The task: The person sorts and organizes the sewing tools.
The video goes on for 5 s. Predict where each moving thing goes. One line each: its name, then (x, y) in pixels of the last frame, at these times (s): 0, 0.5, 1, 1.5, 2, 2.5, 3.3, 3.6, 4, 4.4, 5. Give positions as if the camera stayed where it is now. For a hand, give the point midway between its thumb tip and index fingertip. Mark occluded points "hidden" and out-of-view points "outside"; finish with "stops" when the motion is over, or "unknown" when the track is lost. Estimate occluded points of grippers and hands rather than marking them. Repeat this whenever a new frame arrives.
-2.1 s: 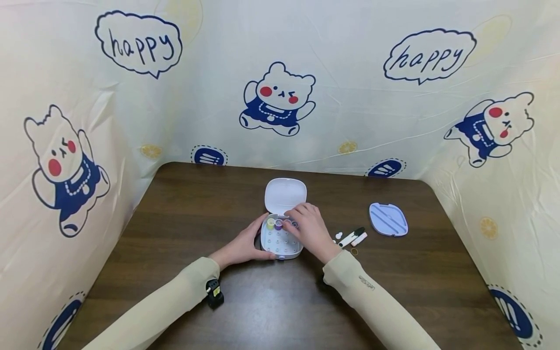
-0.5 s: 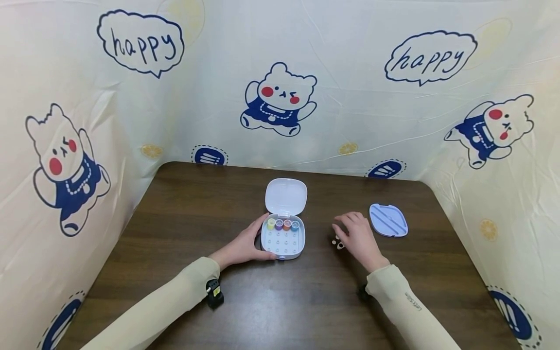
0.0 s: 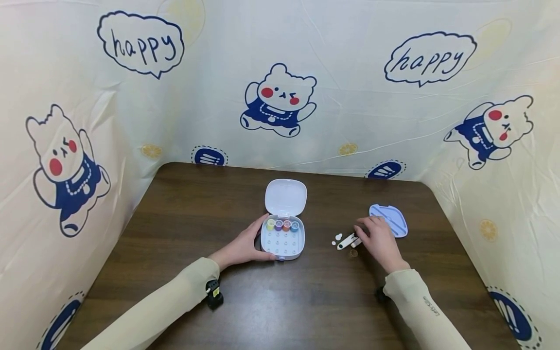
lavender plastic divider tray: (389, 220) (389, 220) (387, 220) (388, 220) (388, 220) (387, 223) (383, 221) (380, 221) (375, 221) (370, 223) (360, 228)
right hand: (348, 225) (371, 223) (382, 221) (385, 223) (385, 225) (385, 227) (381, 226) (379, 226) (374, 227) (368, 229) (357, 233)

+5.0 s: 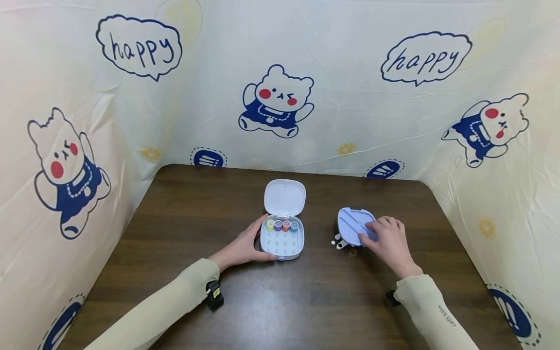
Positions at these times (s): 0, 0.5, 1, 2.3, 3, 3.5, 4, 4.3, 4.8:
lavender plastic divider tray: (358, 227) (348, 228) (337, 229) (303, 233) (288, 234) (284, 234) stops
right hand: (356, 232) (346, 234) (335, 235) (302, 237) (287, 238) (282, 238) stops

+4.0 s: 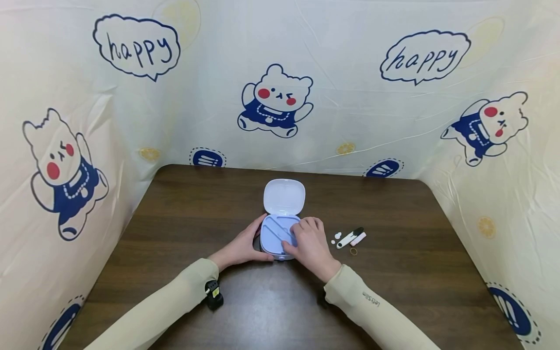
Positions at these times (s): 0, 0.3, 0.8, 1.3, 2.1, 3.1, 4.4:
right hand: (280, 238) (279, 238) (279, 238) (279, 239) (291, 235) (332, 233) (354, 236)

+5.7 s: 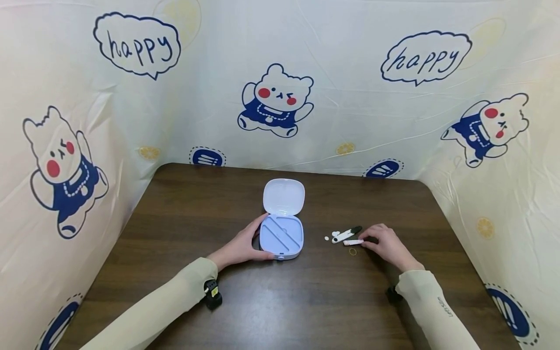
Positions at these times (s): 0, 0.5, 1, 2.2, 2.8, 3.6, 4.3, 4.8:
small white needle tube: (353, 242) (353, 243) (348, 241) (327, 240) (314, 238) (297, 238) (283, 237) (277, 237)
right hand: (353, 243) (353, 245) (348, 243) (328, 243) (314, 242) (297, 242) (281, 243) (274, 244)

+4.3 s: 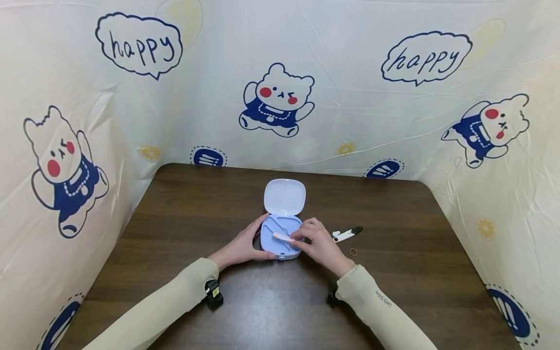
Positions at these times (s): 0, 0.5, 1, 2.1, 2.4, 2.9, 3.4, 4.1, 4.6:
right hand: (282, 243) (275, 243) (270, 244) (270, 244) (273, 242) (288, 242) (306, 244) (329, 247) (341, 250)

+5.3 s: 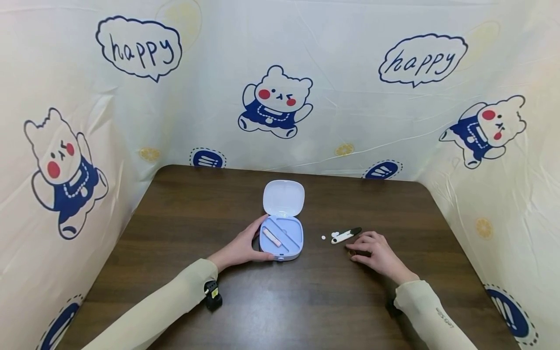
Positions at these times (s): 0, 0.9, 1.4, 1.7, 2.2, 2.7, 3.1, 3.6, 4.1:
gold thimble ring: (353, 252) (352, 252) (348, 251) (343, 250) (332, 246) (319, 243) (310, 242) (299, 241) (287, 241)
right hand: (342, 254) (344, 254) (341, 252) (336, 250) (324, 248) (312, 244) (303, 244) (291, 245) (278, 244)

